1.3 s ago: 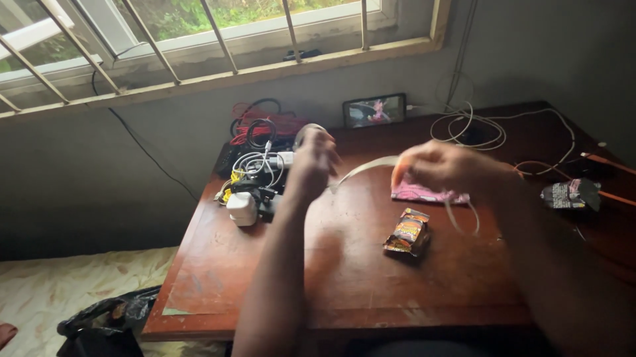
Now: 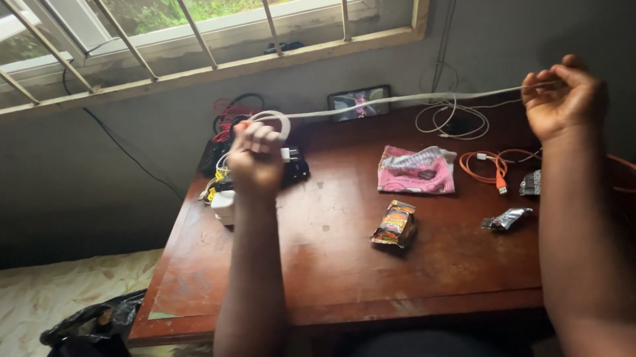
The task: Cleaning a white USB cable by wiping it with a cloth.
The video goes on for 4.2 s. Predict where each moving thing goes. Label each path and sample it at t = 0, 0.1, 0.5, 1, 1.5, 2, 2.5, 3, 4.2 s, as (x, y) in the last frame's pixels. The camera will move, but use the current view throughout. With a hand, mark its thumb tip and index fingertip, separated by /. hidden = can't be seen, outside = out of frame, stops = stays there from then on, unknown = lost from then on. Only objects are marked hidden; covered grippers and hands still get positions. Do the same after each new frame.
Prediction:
white USB cable: (388, 100) (375, 114) (350, 142) (395, 137) (285, 102) (311, 159) (328, 117) (319, 174) (382, 177)
left hand: (245, 120)/(248, 132) (216, 129)/(223, 132) (198, 129)/(199, 121) (313, 149)/(308, 166) (199, 122)/(204, 117) (269, 132)/(274, 133) (282, 132)/(297, 145) (312, 129)/(316, 131) (359, 146)/(364, 166)
right hand: (556, 68)/(564, 60) (539, 70)/(543, 64) (510, 99)/(488, 103) (549, 59)/(545, 58) (472, 105)/(471, 115) (443, 129)/(433, 144) (448, 104)/(441, 110) (365, 191)/(363, 194) (376, 150)/(369, 154)

